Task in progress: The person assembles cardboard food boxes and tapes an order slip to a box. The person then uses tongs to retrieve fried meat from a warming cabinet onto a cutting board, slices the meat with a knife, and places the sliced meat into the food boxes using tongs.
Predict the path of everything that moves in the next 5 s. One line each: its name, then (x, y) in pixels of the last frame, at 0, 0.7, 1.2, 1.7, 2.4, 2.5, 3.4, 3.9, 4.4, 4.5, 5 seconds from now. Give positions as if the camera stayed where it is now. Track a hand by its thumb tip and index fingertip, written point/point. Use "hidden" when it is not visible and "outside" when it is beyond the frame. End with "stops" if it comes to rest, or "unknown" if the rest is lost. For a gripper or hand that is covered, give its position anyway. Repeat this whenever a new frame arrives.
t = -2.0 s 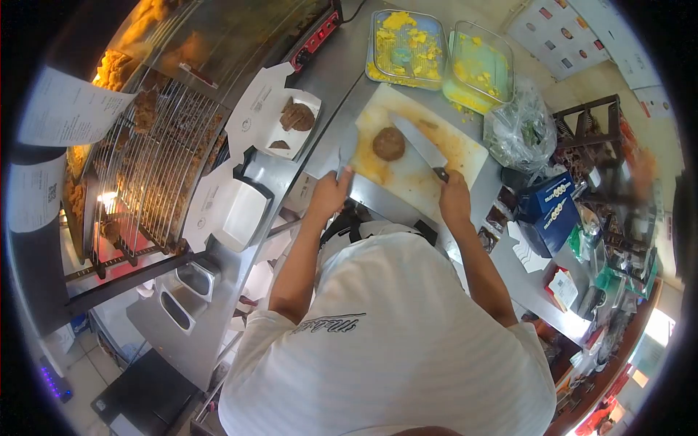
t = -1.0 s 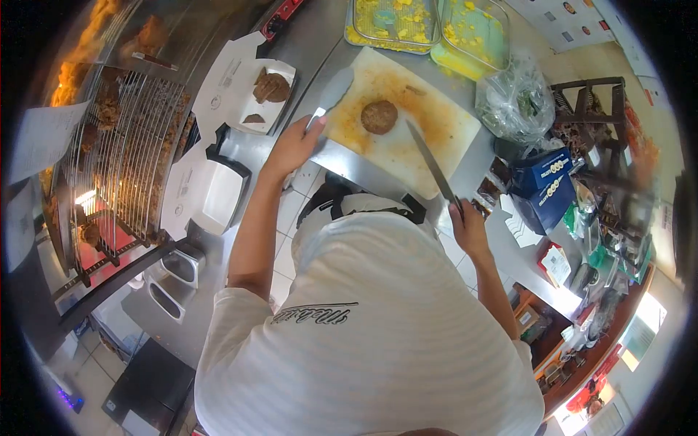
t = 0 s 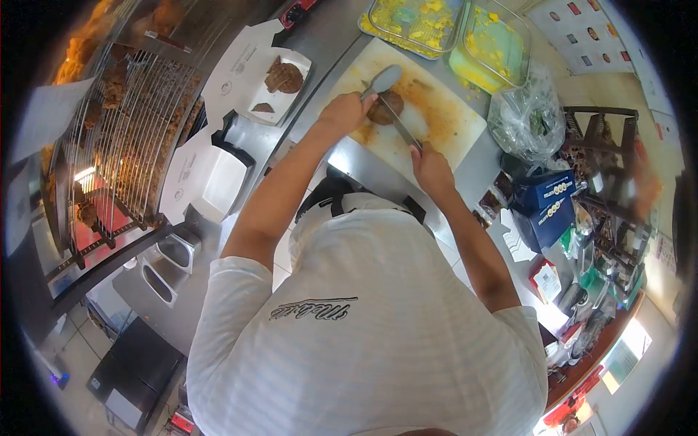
kitchen knife with black handle: (401, 128) (391, 121) (389, 122) (402, 113) (402, 115) (403, 114) (433, 137) (426, 133) (427, 134) (427, 134) (434, 136)
metal tongs with gray tips: (370, 90) (361, 86) (352, 81) (382, 82) (388, 88) (389, 87) (335, 160) (352, 149) (362, 143) stops
left hand: (376, 96)/(357, 107) (364, 91)/(345, 103) (354, 84)/(335, 95) (384, 87)/(364, 95) (391, 95)/(370, 100) (394, 95)/(373, 99) (341, 179)/(308, 163) (371, 167)/(326, 159) (386, 156)/(340, 162) stops
right hand: (413, 147)/(424, 152) (408, 149)/(420, 156) (406, 147)/(417, 154) (416, 145)/(427, 152) (412, 143)/(425, 150) (415, 143)/(427, 150) (446, 167)/(444, 182) (444, 158)/(449, 171) (444, 164)/(456, 160) (444, 166)/(456, 160) (449, 165)/(457, 166)

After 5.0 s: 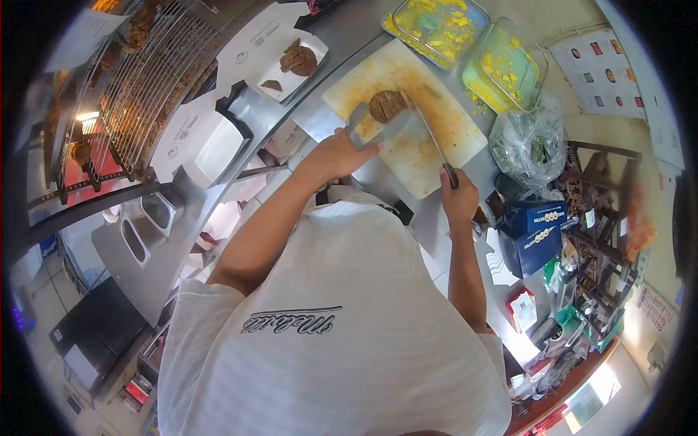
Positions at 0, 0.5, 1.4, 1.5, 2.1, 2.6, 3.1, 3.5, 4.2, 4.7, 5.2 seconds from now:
kitchen knife with black handle: (434, 141) (427, 143) (433, 137) (430, 136) (433, 147) (424, 151) (419, 150) (404, 144) (320, 123) (249, 133) (374, 133)
metal tongs with gray tips: (363, 131) (372, 128) (372, 128) (372, 127) (373, 123) (374, 124) (369, 120) (347, 122) (260, 136) (219, 163) (218, 162)
round brown meat patty: (386, 106) (386, 107) (388, 106) (388, 106) (386, 105) (388, 105) (383, 107) (363, 105) (263, 105) (217, 146) (208, 148)
small end slice of meat: (406, 98) (405, 100) (407, 100) (406, 99) (358, 80) stops
left hand: (385, 149)/(339, 147) (394, 147)/(348, 134) (393, 149)/(348, 132) (393, 150)/(347, 133) (384, 144)/(352, 128) (386, 143)/(354, 128) (373, 139)/(355, 150) (356, 138)/(343, 150) (270, 144)/(273, 157) (229, 164)/(235, 184) (237, 178)/(224, 182)
right hand: (444, 171)/(451, 174) (435, 174)/(446, 172) (449, 163)/(447, 178) (446, 163)/(443, 180) (449, 169)/(440, 185) (439, 169)/(435, 187) (435, 170)/(430, 187) (422, 164)/(420, 183) (343, 131)/(352, 150) (268, 139)/(290, 138) (397, 166)/(409, 162)

